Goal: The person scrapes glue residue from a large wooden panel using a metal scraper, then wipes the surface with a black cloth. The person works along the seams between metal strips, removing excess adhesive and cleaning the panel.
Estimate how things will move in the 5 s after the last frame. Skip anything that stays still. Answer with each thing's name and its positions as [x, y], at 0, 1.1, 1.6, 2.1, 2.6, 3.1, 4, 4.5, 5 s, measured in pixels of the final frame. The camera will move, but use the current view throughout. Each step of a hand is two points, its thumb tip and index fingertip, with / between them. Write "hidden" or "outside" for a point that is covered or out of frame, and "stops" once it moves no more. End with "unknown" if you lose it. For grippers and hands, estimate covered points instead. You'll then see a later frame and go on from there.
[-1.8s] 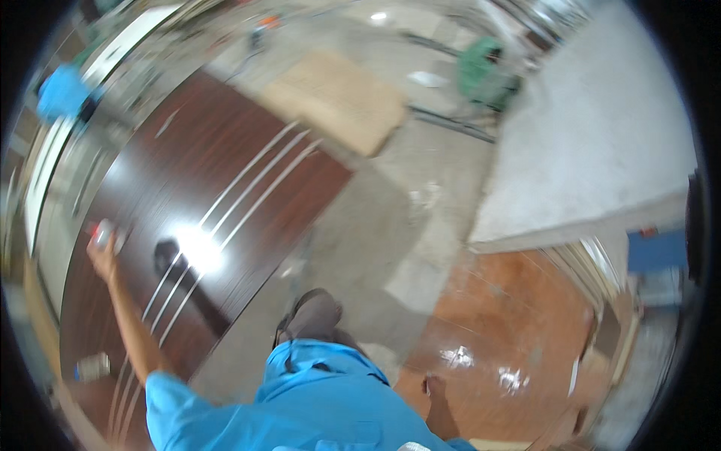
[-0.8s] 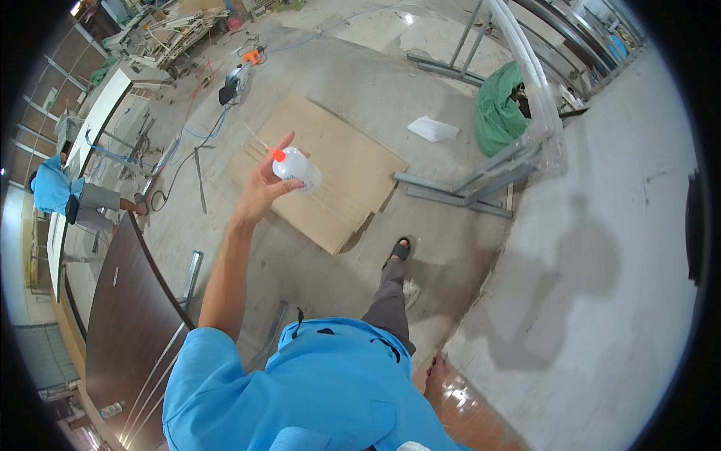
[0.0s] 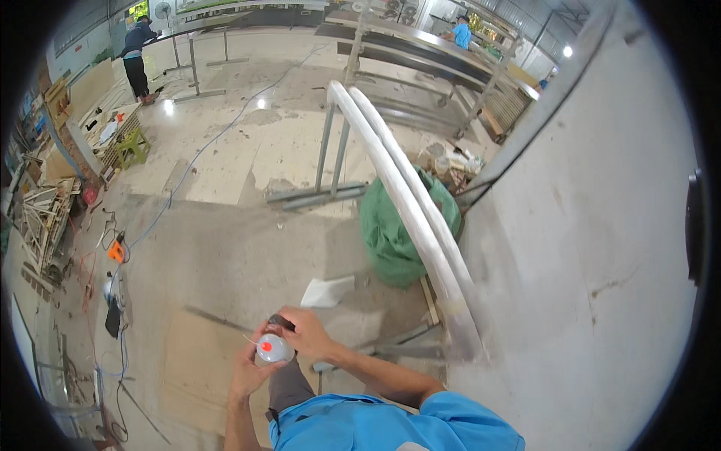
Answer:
clear plastic glue bottle with red cap: [273, 348] [257, 85] [293, 53] [361, 61] [434, 111] [458, 168] [462, 160] stops
metal scraper blade: [282, 322] [311, 87] [382, 122] [385, 117] [353, 129] hidden hidden hidden hidden
left hand: [286, 365]/[265, 322] [256, 103]/[256, 94] [289, 67]/[294, 61] [354, 72]/[361, 69] [427, 121]/[436, 120] [450, 175]/[459, 176] [420, 127]/[420, 126] [438, 122]/[433, 123] [416, 109]/[412, 108]
right hand: [268, 325]/[276, 319] [306, 86]/[309, 89] [380, 118]/[383, 123] [385, 115]/[383, 117] [355, 128]/[350, 128] [338, 89]/[333, 87] [343, 127]/[340, 125] [383, 132]/[378, 132] [467, 153]/[465, 156]

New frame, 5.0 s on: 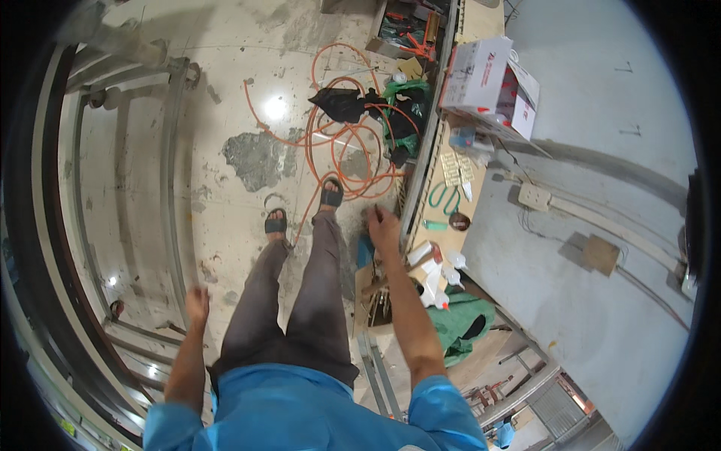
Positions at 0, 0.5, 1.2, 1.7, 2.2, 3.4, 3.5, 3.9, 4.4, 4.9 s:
black cloth: [340, 104] [340, 104] [337, 104] [276, 232] [301, 332] outside outside outside [433, 433] [412, 418]
left hand: [205, 286]/[203, 294] [259, 343]/[268, 353] [253, 312]/[259, 317] [297, 230]/[293, 230] [324, 326]/[325, 318] outside outside outside/[414, 449] outside outside
right hand: [370, 210]/[371, 212] [401, 118]/[402, 112] [342, 127]/[341, 125] [312, 278]/[302, 271] [321, 337]/[316, 321] outside outside outside [428, 433]/[431, 432] [420, 415]/[417, 413]

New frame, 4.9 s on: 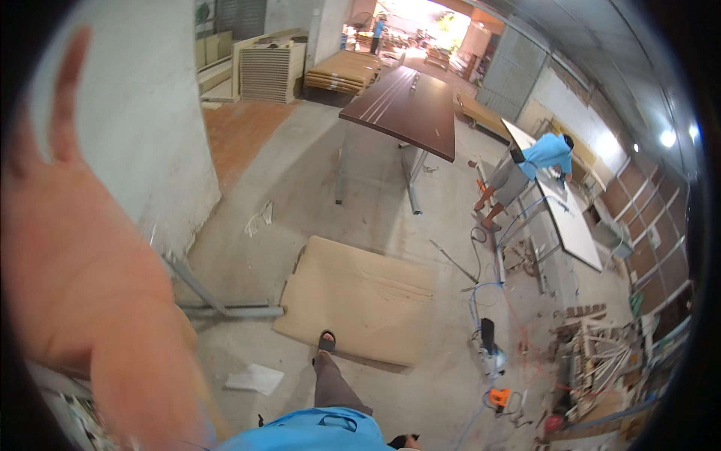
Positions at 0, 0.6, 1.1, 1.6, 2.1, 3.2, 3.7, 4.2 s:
black cloth: [400, 442] [358, 212] [336, 145] [399, 142] [414, 119] [400, 123] [413, 110] [379, 122]
right hand: [404, 423]/[405, 424] [366, 204]/[362, 212] [336, 137]/[338, 139] [403, 142]/[406, 141] [399, 120]/[400, 121] [404, 123]/[406, 120] [415, 113]/[415, 114] [371, 123]/[375, 119]

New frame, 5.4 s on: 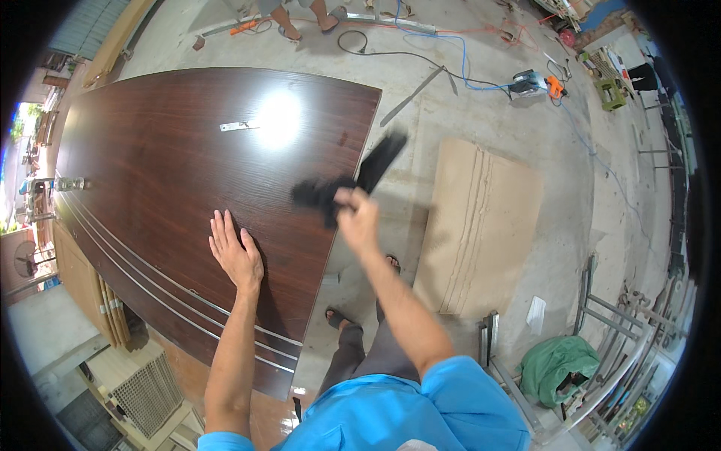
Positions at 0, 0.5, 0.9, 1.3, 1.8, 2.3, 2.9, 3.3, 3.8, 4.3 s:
black cloth: [341, 188] [328, 221] [290, 215] [226, 198] [228, 202] [228, 202] [228, 203] [231, 200] [235, 194] [224, 205]
metal scraper blade: hidden hidden [382, 203] [401, 176] [379, 84] [364, 122] [344, 176] [330, 216] [320, 279] hidden
left hand: [242, 231]/[226, 211] [333, 240]/[302, 201] [231, 214]/[232, 196] [207, 191]/[194, 185] [219, 192]/[200, 181] unknown
right hand: [346, 208]/[337, 193] [350, 194]/[337, 213] [392, 182]/[355, 195] [400, 172]/[390, 173] [388, 97]/[383, 89] [387, 126]/[379, 118] [376, 141]/[365, 129] [357, 204]/[346, 194] [348, 270]/[335, 264] [368, 158]/[362, 152]

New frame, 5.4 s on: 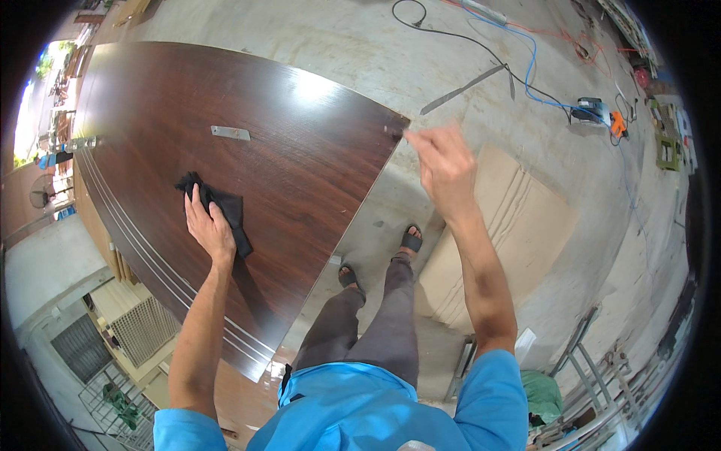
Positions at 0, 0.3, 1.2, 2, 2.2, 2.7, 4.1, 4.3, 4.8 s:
black cloth: [219, 212] [220, 210] [221, 216] [212, 271] [212, 272] [217, 272] [213, 281] [205, 277] [208, 299]
metal scraper blade: [395, 131] [394, 127] [327, 247] [299, 294] [295, 301] [273, 349] [260, 382] [279, 371] [299, 362]
left hand: [210, 203]/[194, 185] [211, 202]/[194, 184] [223, 220]/[201, 198] [210, 278]/[193, 261] [210, 278]/[192, 261] [210, 273]/[191, 257] [196, 273]/[177, 255] [189, 275]/[170, 260] [213, 303]/[205, 295]
right hand: [415, 143]/[406, 133] [410, 154]/[398, 141] [348, 270]/[331, 261] [314, 312]/[304, 310] [309, 314]/[299, 313] [286, 351]/[275, 353] [275, 383]/[265, 382] [279, 379]/[279, 375] [294, 369]/[299, 362]

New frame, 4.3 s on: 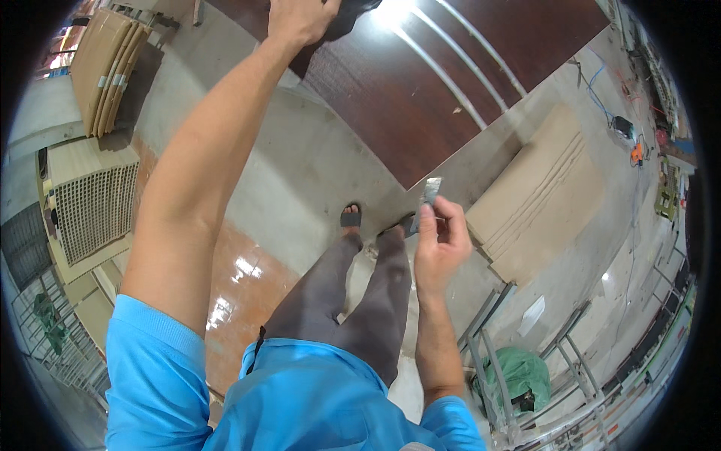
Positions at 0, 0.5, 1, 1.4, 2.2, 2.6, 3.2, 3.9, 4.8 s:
black cloth: [347, 15] [365, 20] [423, 123] [433, 77] [448, 114] [360, 10] [363, 12] [362, 11] [354, 15]
metal scraper blade: [431, 192] [493, 166] [474, 173] [476, 185] [460, 146] [450, 137] [450, 150] stops
left hand: outside [363, 33]/[371, 10] [386, 120]/[423, 115] [416, 85]/[425, 68] [423, 113]/[437, 95] outside outside outside outside
right hand: [419, 213]/[426, 202] [481, 179]/[484, 171] [467, 180]/[471, 181] [464, 188]/[468, 189] [448, 155]/[458, 156] [440, 152]/[452, 143] [448, 160]/[458, 160] [459, 169]/[468, 162] [457, 170]/[461, 160]

